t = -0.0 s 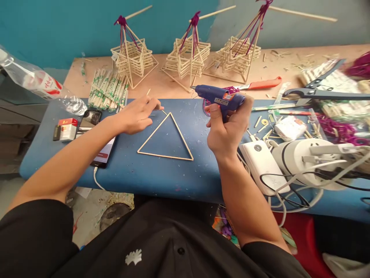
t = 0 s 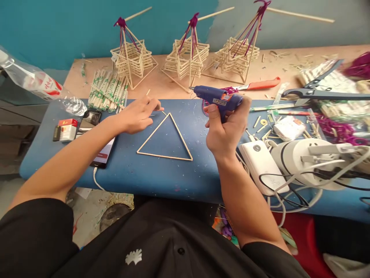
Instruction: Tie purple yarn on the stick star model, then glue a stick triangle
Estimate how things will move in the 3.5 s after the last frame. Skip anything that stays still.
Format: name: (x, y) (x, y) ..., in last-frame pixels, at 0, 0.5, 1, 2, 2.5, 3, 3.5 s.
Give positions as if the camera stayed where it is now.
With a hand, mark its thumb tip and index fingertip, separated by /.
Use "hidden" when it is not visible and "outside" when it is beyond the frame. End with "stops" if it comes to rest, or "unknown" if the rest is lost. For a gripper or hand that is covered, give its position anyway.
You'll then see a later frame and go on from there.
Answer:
blue hot glue gun: hidden (215, 100) (214, 101) (209, 102) (202, 105) (200, 105) hidden
short wooden stick scrap: (164, 113) (157, 104) (157, 104) hidden hidden hidden hidden
left hand: (147, 120)/(158, 112) (149, 113)/(154, 101) (144, 117)/(155, 98) (148, 101)/(157, 77) (151, 101)/(157, 85) (144, 148)/(147, 147) (153, 181)/(154, 168)

